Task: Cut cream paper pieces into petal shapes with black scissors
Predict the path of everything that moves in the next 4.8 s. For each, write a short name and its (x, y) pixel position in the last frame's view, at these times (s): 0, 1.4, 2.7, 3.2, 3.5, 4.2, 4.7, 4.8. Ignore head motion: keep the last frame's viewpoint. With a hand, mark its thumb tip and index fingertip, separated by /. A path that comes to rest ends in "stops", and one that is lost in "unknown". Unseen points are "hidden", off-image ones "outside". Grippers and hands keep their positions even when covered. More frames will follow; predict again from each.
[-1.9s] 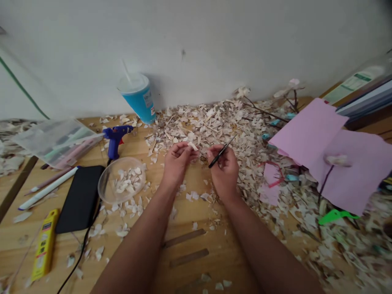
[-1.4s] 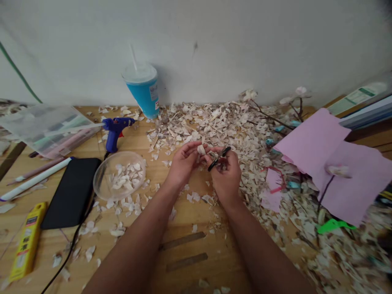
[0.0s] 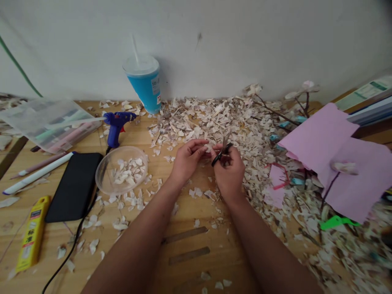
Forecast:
black-handled scissors: (224, 149) (232, 149) (234, 143) (233, 144) (232, 144) (210, 149) (203, 152) (205, 153)
small cream paper piece: (209, 148) (211, 150) (211, 148) (210, 148) (209, 148) (195, 135) stops
left hand: (210, 146)/(209, 143) (210, 147)/(211, 149) (205, 150)/(211, 144) (204, 149)/(211, 144) (203, 149)/(210, 146) (193, 136)/(192, 134) stops
right hand: (214, 152)/(217, 146) (218, 150)/(222, 145) (216, 148)/(221, 146) (215, 149)/(219, 146) (214, 149)/(217, 147) (204, 159)/(210, 147) (204, 162)/(207, 163) (204, 161)/(208, 163)

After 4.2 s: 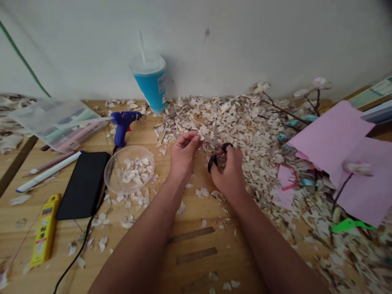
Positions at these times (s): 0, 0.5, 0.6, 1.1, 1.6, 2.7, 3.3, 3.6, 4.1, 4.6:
left hand: (200, 136)/(198, 134) (200, 136)/(197, 135) (202, 137)/(198, 136) (202, 138)/(199, 136) (200, 135)/(197, 136) (201, 136)/(200, 135) (202, 136)/(202, 137) (204, 136)/(203, 139) (207, 138)/(205, 142) (205, 138)/(202, 141)
right hand: (211, 159)/(217, 146) (210, 162)/(214, 162) (210, 161)/(215, 163) (210, 160)/(214, 163) (212, 160)/(213, 161) (213, 160)/(212, 159) (214, 159)/(213, 158) stops

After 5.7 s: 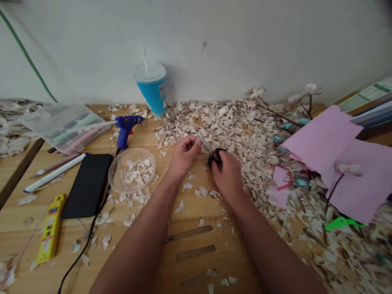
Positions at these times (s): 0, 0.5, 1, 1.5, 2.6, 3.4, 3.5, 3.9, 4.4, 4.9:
left hand: (204, 140)/(201, 145) (203, 144)/(200, 149) (199, 139)/(199, 142) (198, 139)/(198, 138) stops

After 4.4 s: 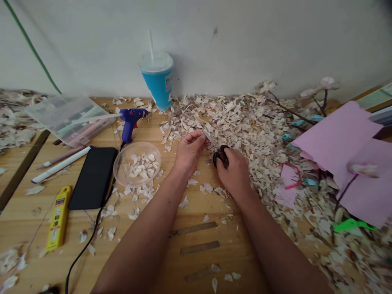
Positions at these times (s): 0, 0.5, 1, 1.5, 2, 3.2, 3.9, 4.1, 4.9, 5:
left hand: (207, 135)/(202, 134) (208, 135)/(203, 135) (207, 132)/(205, 135) (207, 135)/(204, 135) (207, 135)/(205, 137) (211, 137)/(208, 141) (209, 136)/(206, 139) (208, 138)/(206, 141) stops

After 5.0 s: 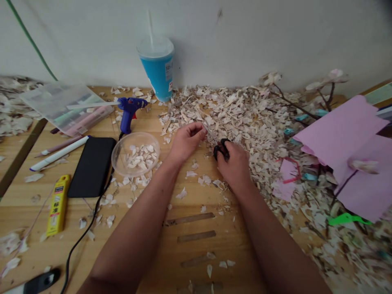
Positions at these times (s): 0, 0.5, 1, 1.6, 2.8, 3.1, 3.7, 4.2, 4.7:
black-handled scissors: (216, 143) (216, 143) (216, 142) (216, 143) (215, 144) (216, 145) (226, 136) (216, 142) (218, 143)
small cream paper piece: (206, 128) (206, 127) (205, 125) (205, 127) (204, 125) (204, 125) (198, 123) (205, 125) (204, 126)
left hand: (208, 130)/(206, 135) (207, 127)/(206, 128) (208, 128)/(204, 121) (208, 128)/(204, 122) (207, 126)/(197, 122) (206, 127)/(197, 121) (200, 121)/(194, 123) (208, 127)/(202, 126) (207, 129)/(199, 125)
right hand: (219, 152)/(219, 150) (220, 151)/(220, 150) (219, 152)/(220, 149) (219, 151)/(219, 149) (219, 151)/(218, 150) (219, 151)/(218, 150) (227, 147)/(227, 145) (217, 152)/(218, 149) (221, 150)/(220, 150)

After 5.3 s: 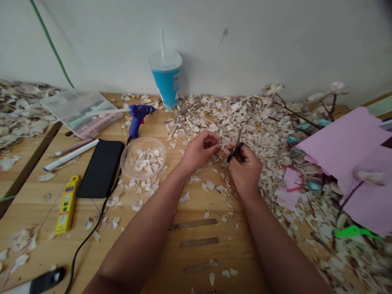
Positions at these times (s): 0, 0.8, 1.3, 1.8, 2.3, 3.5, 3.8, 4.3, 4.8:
black-handled scissors: (237, 146) (239, 145) (224, 146) (221, 147) (221, 147) (222, 149) (227, 148) (231, 147) (220, 144)
small cream paper piece: (222, 144) (226, 147) (215, 136) (215, 134) (213, 134) (213, 136) (212, 135) (215, 136) hidden
left hand: (225, 147)/(218, 142) (228, 151)/(225, 149) (216, 133)/(213, 136) (216, 134)/(214, 137) (217, 134)/(213, 138) (215, 135)/(213, 139) (215, 135)/(212, 137) (217, 136)/(213, 138) (182, 130)/(176, 128)
right hand: (227, 150)/(229, 146) (227, 150)/(229, 144) (220, 156)/(224, 151) (220, 158)/(220, 156) (221, 158)/(221, 156) (222, 158)/(222, 157) (228, 155)/(228, 156) (231, 153)/(228, 153) (225, 153)/(223, 152)

